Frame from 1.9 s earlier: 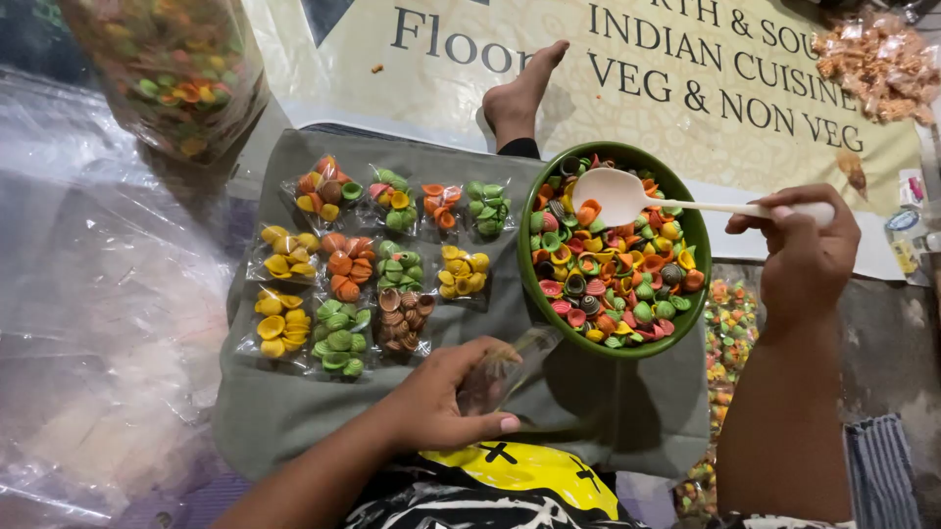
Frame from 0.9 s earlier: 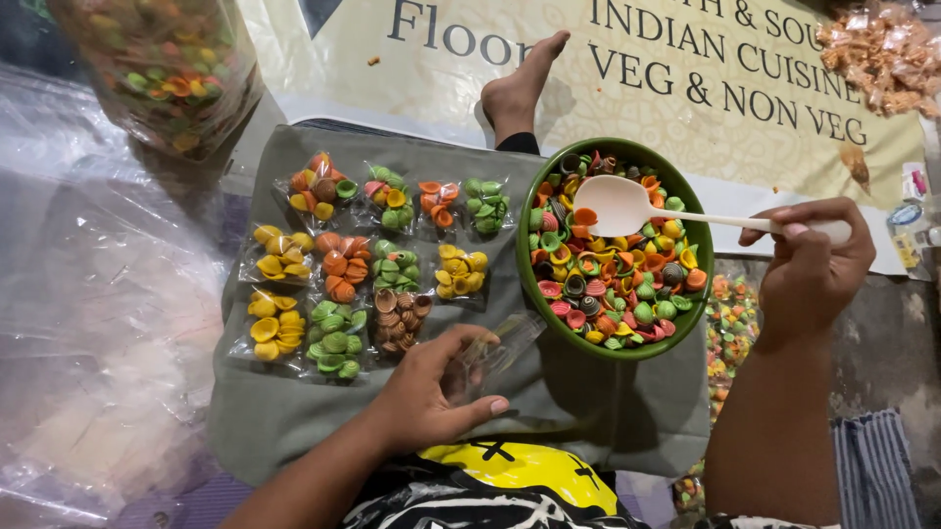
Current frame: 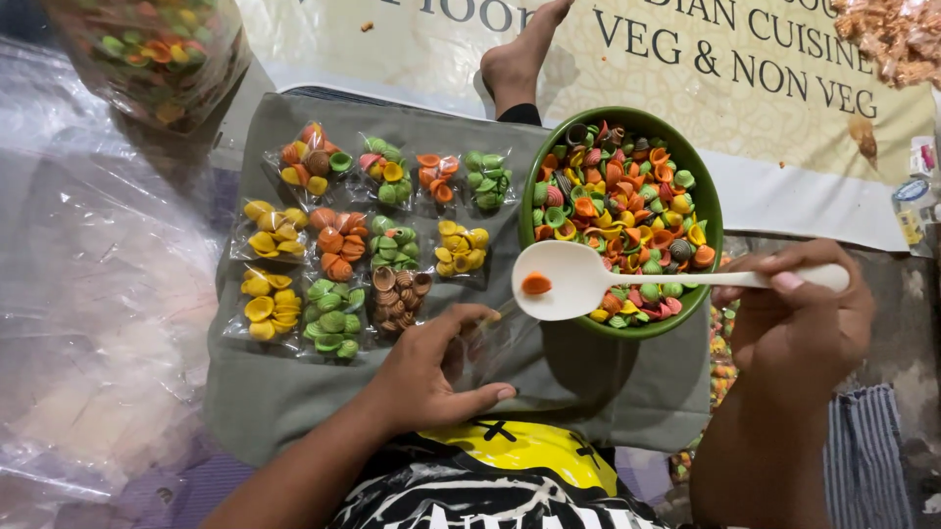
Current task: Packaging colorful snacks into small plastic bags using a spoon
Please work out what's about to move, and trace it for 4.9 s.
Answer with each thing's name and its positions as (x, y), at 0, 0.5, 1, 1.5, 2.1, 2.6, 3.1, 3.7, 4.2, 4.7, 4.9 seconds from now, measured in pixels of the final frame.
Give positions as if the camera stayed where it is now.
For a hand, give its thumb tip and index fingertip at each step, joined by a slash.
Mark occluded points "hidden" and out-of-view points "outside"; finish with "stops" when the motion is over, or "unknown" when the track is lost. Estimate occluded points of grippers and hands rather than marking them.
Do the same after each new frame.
white plastic spoon: (629, 279) (640, 310) (739, 224) (715, 218) (706, 227) (727, 228) (651, 263) (597, 299) (728, 212) (701, 210) (692, 210)
orange shell-shaped snack piece: (537, 284) (454, 364) (464, 371) (459, 375) (458, 377) (457, 374) (455, 362) hidden hidden hidden hidden
left hand: (508, 395)/(494, 324) (503, 386)/(496, 322) (491, 396)/(507, 340) (494, 387)/(494, 344) (493, 389)/(497, 344) (492, 386)/(497, 337) (495, 369)/(497, 314) (492, 365)/(496, 312) (498, 375)/(501, 338) stops
right hand: (773, 288)/(766, 276) (791, 372)/(798, 353) (843, 290)/(838, 277) (809, 281)/(809, 270) (805, 288)/(804, 275) (848, 284)/(850, 280) (786, 298)/(785, 286) (724, 354)/(725, 339) (822, 278)/(813, 258) (790, 265)/(774, 250) (784, 256)/(772, 249)

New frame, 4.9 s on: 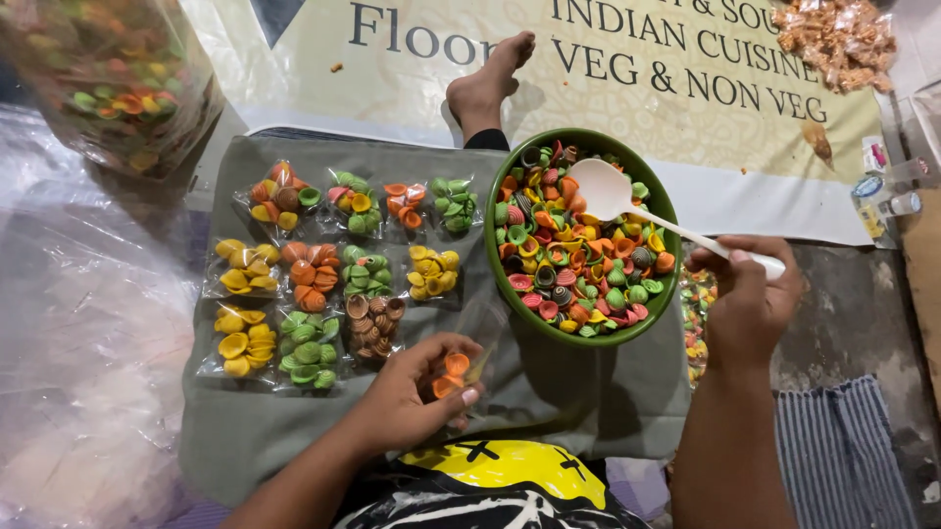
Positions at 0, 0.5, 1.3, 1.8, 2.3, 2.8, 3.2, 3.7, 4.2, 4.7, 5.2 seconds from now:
white plastic spoon: (650, 217) (645, 215) (574, 280) (706, 247) (688, 255) (686, 249) (688, 254) (580, 299) (730, 255) (684, 260) (705, 259)
left hand: (476, 394)/(480, 358) (476, 396)/(481, 356) (481, 386)/(475, 337) (477, 396)/(488, 370) (478, 395)/(483, 358) (475, 398)/(479, 359) (477, 391)/(478, 351) (481, 392)/(481, 345) (477, 397)/(485, 359) stops
right hand: (737, 255)/(726, 249) (732, 250)/(724, 240) (692, 301)/(682, 285) (824, 316)/(819, 298) (788, 309)/(778, 300) (791, 283)/(783, 280) (805, 289)/(790, 283) (714, 321)/(696, 309) (835, 322)/(827, 306) (795, 300)/(781, 289) (823, 288)/(820, 289)

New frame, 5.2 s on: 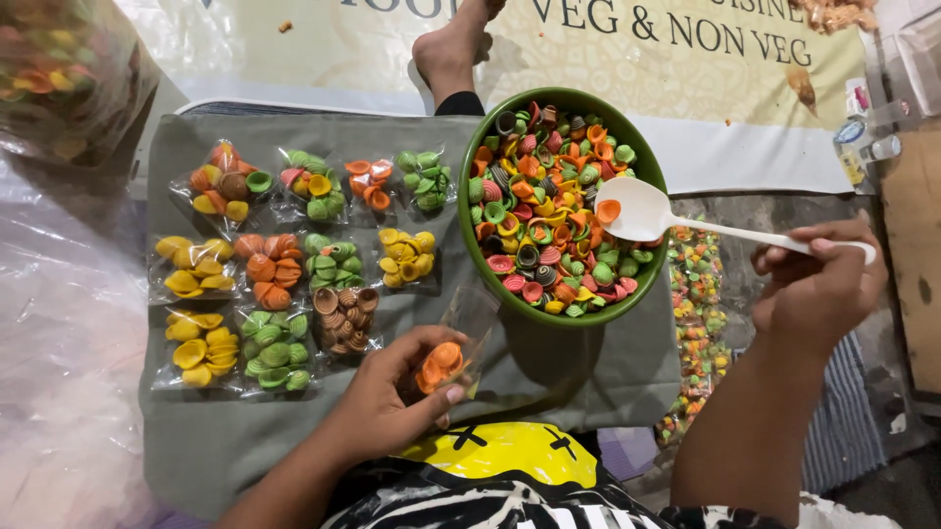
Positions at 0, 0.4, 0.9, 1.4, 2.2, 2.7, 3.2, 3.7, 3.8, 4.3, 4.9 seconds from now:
white plastic spoon: (694, 225) (644, 252) (634, 266) (675, 225) (672, 222) (645, 242) (704, 208) (642, 243) (640, 239) (663, 243) (680, 223)
right hand: (817, 251)/(813, 251) (793, 275)/(780, 273) (804, 296)/(777, 307) (790, 264)/(783, 254) (784, 245)/(774, 243) (769, 253)/(756, 251) (811, 270)/(809, 260) (770, 276)/(756, 275) (764, 263)/(751, 258) (787, 255)/(775, 254) (802, 254)/(796, 250)

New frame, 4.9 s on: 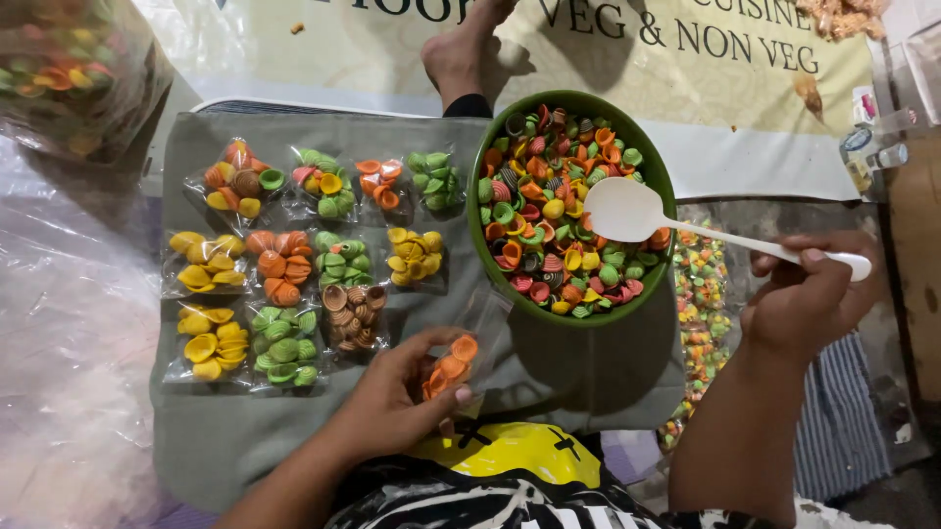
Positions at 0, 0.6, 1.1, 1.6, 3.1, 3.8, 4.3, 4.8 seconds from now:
white plastic spoon: (688, 228) (693, 180) (690, 172) (681, 180) (702, 201) (681, 198) (668, 192) (637, 236)
right hand: (811, 259)/(805, 256) (779, 244)/(762, 226) (784, 223)/(766, 209) (788, 216)/(781, 207) (793, 269)/(782, 249) (778, 244)/(768, 239) (769, 222)/(758, 222) (765, 248)/(748, 249)

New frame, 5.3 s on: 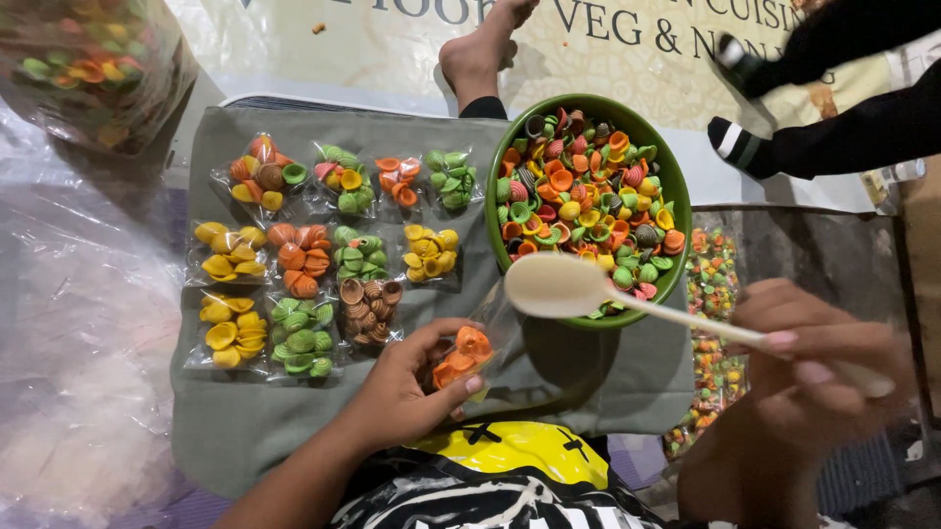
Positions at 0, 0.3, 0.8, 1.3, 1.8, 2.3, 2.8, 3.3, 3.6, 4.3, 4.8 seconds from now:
white plastic spoon: (638, 304) (702, 206) (661, 189) (636, 186) (641, 183) (627, 275) (601, 297) (690, 225) (702, 228) (645, 228) (622, 234)
small clear plastic bag: (472, 347) (479, 366) (477, 359) (477, 359) (475, 358) (469, 350) stops
left hand: (478, 380)/(482, 337) (484, 405)/(492, 362) (483, 399)/(491, 354) (484, 398)/(492, 352) (485, 394)/(492, 349) (482, 382)/(482, 336) (484, 385)/(483, 335) (483, 390)/(484, 346) stops
right hand: (799, 363)/(787, 349) (817, 265)/(807, 251) (761, 229)/(746, 228) (742, 207)/(734, 202) (750, 203)/(741, 202) (777, 284)/(761, 278) (744, 291)/(720, 290) (826, 274)/(824, 269) (831, 286)/(829, 283) (744, 303)/(731, 281) (734, 277)/(712, 268)

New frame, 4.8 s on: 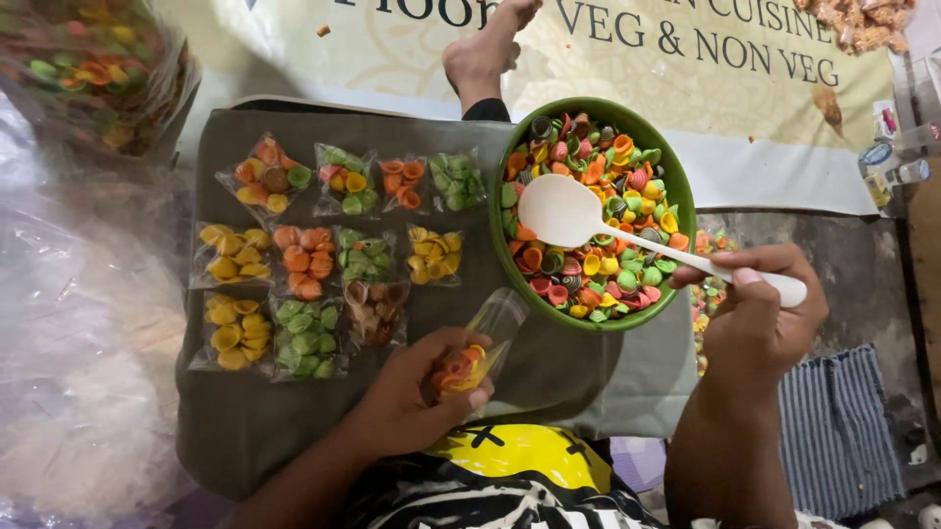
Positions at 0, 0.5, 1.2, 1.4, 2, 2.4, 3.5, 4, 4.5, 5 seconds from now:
white plastic spoon: (626, 237) (632, 248) (631, 262) (636, 259) (657, 234) (627, 262) (670, 301) (662, 315) (656, 350) (669, 327)
small clear plastic bag: (473, 353) (476, 353) (473, 353) (473, 353) (468, 346) (467, 348) (483, 364) (507, 377) (529, 385) (515, 375)
left hand: (484, 391)/(491, 344) (484, 389)/(491, 344) (483, 386)/(489, 345) (482, 385)/(490, 344) (483, 382)/(482, 343) (483, 385)/(481, 344) (492, 405)/(498, 354) (515, 399)/(515, 386) (542, 399)/(539, 383) (531, 398)/(516, 381)
right hand: (739, 281)/(716, 272) (736, 316)/(710, 300) (753, 263)/(746, 267) (759, 257)/(743, 259) (774, 282)/(762, 273) (738, 315)/(728, 316) (787, 363)/(788, 352) (776, 371)/(764, 361) (779, 434)/(753, 400) (782, 400)/(777, 394)

